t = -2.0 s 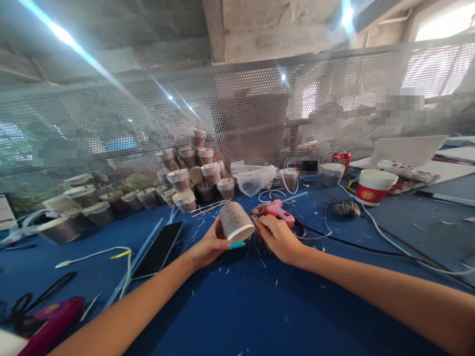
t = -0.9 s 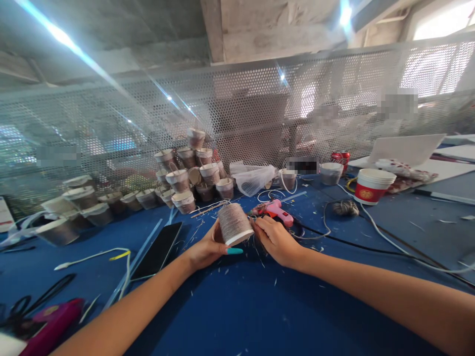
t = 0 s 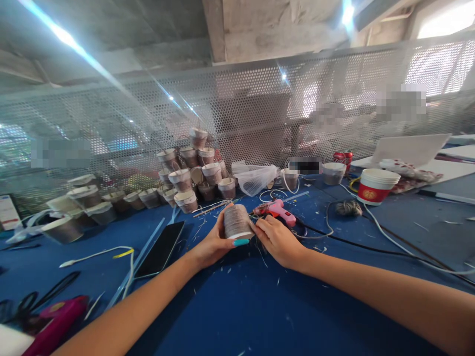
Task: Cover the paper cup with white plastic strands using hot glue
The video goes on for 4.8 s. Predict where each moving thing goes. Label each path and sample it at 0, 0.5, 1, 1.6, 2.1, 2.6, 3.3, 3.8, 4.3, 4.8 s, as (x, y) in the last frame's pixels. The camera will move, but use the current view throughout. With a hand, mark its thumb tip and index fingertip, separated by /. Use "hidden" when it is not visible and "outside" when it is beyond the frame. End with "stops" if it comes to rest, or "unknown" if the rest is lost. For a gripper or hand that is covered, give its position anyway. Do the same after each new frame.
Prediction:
strand-wrapped paper cup: (238, 223) (229, 217) (229, 216) (229, 216) (229, 218) (220, 213) stops
pink hot glue gun: (277, 210) (277, 210) (273, 207) (273, 204) (267, 198) (267, 190) (267, 197) (265, 201) (265, 202) (269, 199)
left hand: (238, 243)/(232, 205) (239, 239)/(221, 201) (236, 237)/(225, 206) (236, 237)/(223, 208) (225, 222)/(232, 212) (222, 221)/(216, 205) (231, 233)/(211, 203) (231, 233)/(213, 205) stops
right hand: (254, 227)/(258, 237) (272, 216)/(282, 206) (272, 211)/(280, 210) (272, 205)/(281, 216) (265, 201)/(275, 215) (263, 201)/(278, 205) (268, 212)/(273, 205) (268, 215)/(271, 206) (270, 214)/(271, 206) (274, 212)/(275, 203)

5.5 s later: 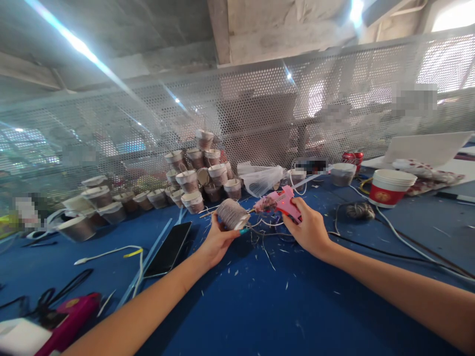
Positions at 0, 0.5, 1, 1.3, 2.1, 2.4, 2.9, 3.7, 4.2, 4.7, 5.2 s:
strand-wrapped paper cup: (233, 215) (233, 215) (233, 215) (235, 215) (245, 219) (251, 225) (253, 226) (257, 225) (255, 225) (242, 218) (239, 219)
pink hot glue gun: (281, 202) (279, 204) (282, 201) (285, 204) (292, 209) (292, 209) (292, 209) (292, 209) (292, 209) (292, 209) (285, 209)
white plastic strand: (261, 223) (261, 223) (261, 223) (264, 223) (269, 226) (272, 222) (272, 225) (274, 225) (272, 224) (268, 224) (267, 226)
left hand: (243, 234)/(225, 209) (243, 233)/(224, 209) (241, 233)/(225, 210) (243, 233)/(227, 209) (249, 237)/(236, 206) (251, 244)/(245, 210) (252, 247)/(248, 215) (255, 249)/(247, 208) (251, 250)/(245, 211) (247, 241)/(230, 205) (243, 237)/(231, 211)
right hand: (286, 214)/(287, 206) (283, 216)/(284, 208) (287, 214)/(288, 206) (285, 213)/(292, 206) (268, 228)/(275, 245) (273, 221)/(279, 236) (270, 224)/(278, 241) (273, 225)/(281, 242) (272, 226)/(281, 243) (281, 219)/(281, 215) (286, 216)/(298, 210)

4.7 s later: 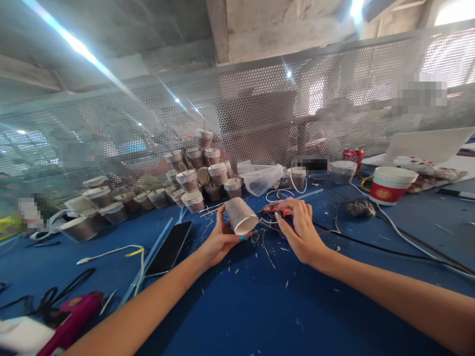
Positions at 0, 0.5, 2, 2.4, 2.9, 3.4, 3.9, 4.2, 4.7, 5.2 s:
pink hot glue gun: (280, 208) (284, 207) (276, 201) (277, 199) (278, 198) (278, 199) (275, 200) (277, 198) (279, 198) (288, 204)
left hand: (245, 240)/(229, 204) (242, 235)/(230, 209) (242, 230)/(224, 208) (242, 231)/(224, 209) (241, 230)/(223, 209) (242, 231)/(224, 209) (242, 230)/(223, 210) (239, 230)/(222, 211) (238, 229)/(222, 211) (243, 229)/(227, 209)
right hand: (280, 218)/(279, 213) (285, 214)/(297, 208) (282, 212)/(280, 200) (284, 210)/(282, 199) (286, 209)/(284, 197) (285, 209)/(284, 198) (283, 212)/(282, 200) (285, 209)/(284, 198) (287, 208)/(285, 198) (287, 205)/(294, 198)

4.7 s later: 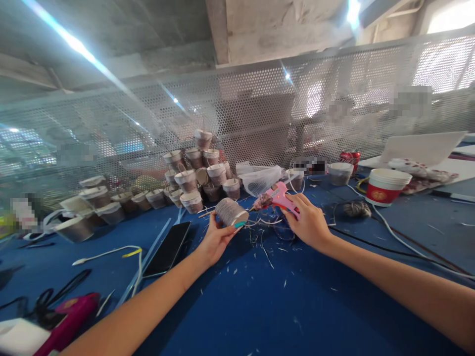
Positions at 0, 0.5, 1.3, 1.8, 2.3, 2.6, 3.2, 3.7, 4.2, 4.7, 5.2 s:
strand-wrapped paper cup: (232, 214) (236, 214) (247, 222) (248, 224) (249, 224) (251, 223) (252, 221) (252, 222) (243, 217) (240, 217) (234, 215)
pink hot glue gun: (278, 198) (286, 204) (294, 207) (294, 207) (294, 207) (294, 207) (294, 207) (294, 207) (294, 207) (287, 206) (285, 198)
left hand: (237, 228)/(222, 211) (242, 229)/(226, 209) (251, 240)/(240, 208) (249, 241)/(243, 213) (248, 243)/(245, 213) (248, 244)/(244, 207) (248, 245)/(239, 207) (249, 245)/(241, 208) (247, 234)/(231, 206) (246, 240)/(227, 208) (241, 233)/(220, 205)
right hand: (285, 208)/(283, 198) (285, 205)/(292, 198) (268, 217)/(276, 235) (263, 221)/(274, 240) (265, 221)/(274, 240) (268, 223)/(275, 237) (267, 223)/(276, 235) (266, 224)/(274, 237) (274, 216)/(278, 221) (284, 211)/(295, 209) (284, 207)/(292, 202)

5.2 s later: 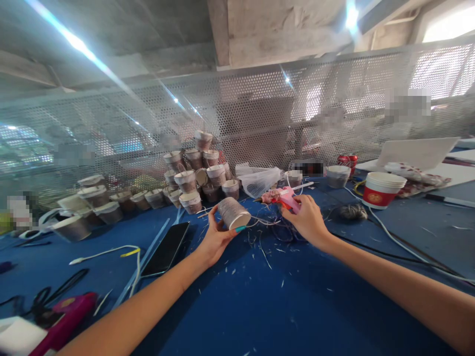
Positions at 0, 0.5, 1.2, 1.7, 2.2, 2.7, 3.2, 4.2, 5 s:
pink hot glue gun: (284, 199) (279, 199) (276, 200) (277, 200) (279, 198) (276, 200) (279, 197) (286, 207) (289, 207)
left hand: (241, 232)/(220, 205) (241, 231)/(222, 206) (242, 232)/(223, 205) (240, 231)/(223, 205) (240, 232)/(221, 206) (242, 231)/(223, 206) (238, 232)/(220, 205) (242, 234)/(227, 205) (242, 236)/(231, 205)
right hand: (283, 208)/(290, 203) (284, 210)/(289, 205) (284, 211)/(284, 207) (285, 210)/(285, 205) (286, 208)/(286, 204) (284, 211)/(283, 206) (285, 208)/(285, 203) (286, 203)/(291, 197) (278, 205)/(281, 220)

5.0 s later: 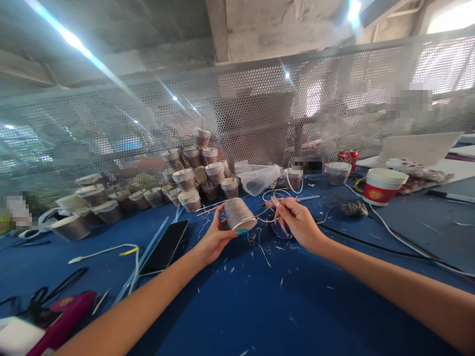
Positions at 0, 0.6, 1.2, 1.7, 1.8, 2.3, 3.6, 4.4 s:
strand-wrapped paper cup: (240, 215) (241, 215) (242, 216) (244, 216) (243, 217) (238, 214) (253, 223) (253, 222)
pink hot glue gun: (282, 205) (282, 205) (282, 205) (282, 205) (282, 205) (282, 205) (286, 204) (276, 196)
white plastic strand: (266, 213) (267, 216) (267, 219) (266, 221) (265, 221) (266, 220) (275, 220) hidden
right hand: (276, 203)/(280, 218) (276, 204)/(285, 222) (273, 214)/(283, 230) (270, 225)/(277, 236) (269, 225)/(275, 233) (283, 234)/(261, 204) (283, 208)/(296, 205) (273, 203)/(277, 211)

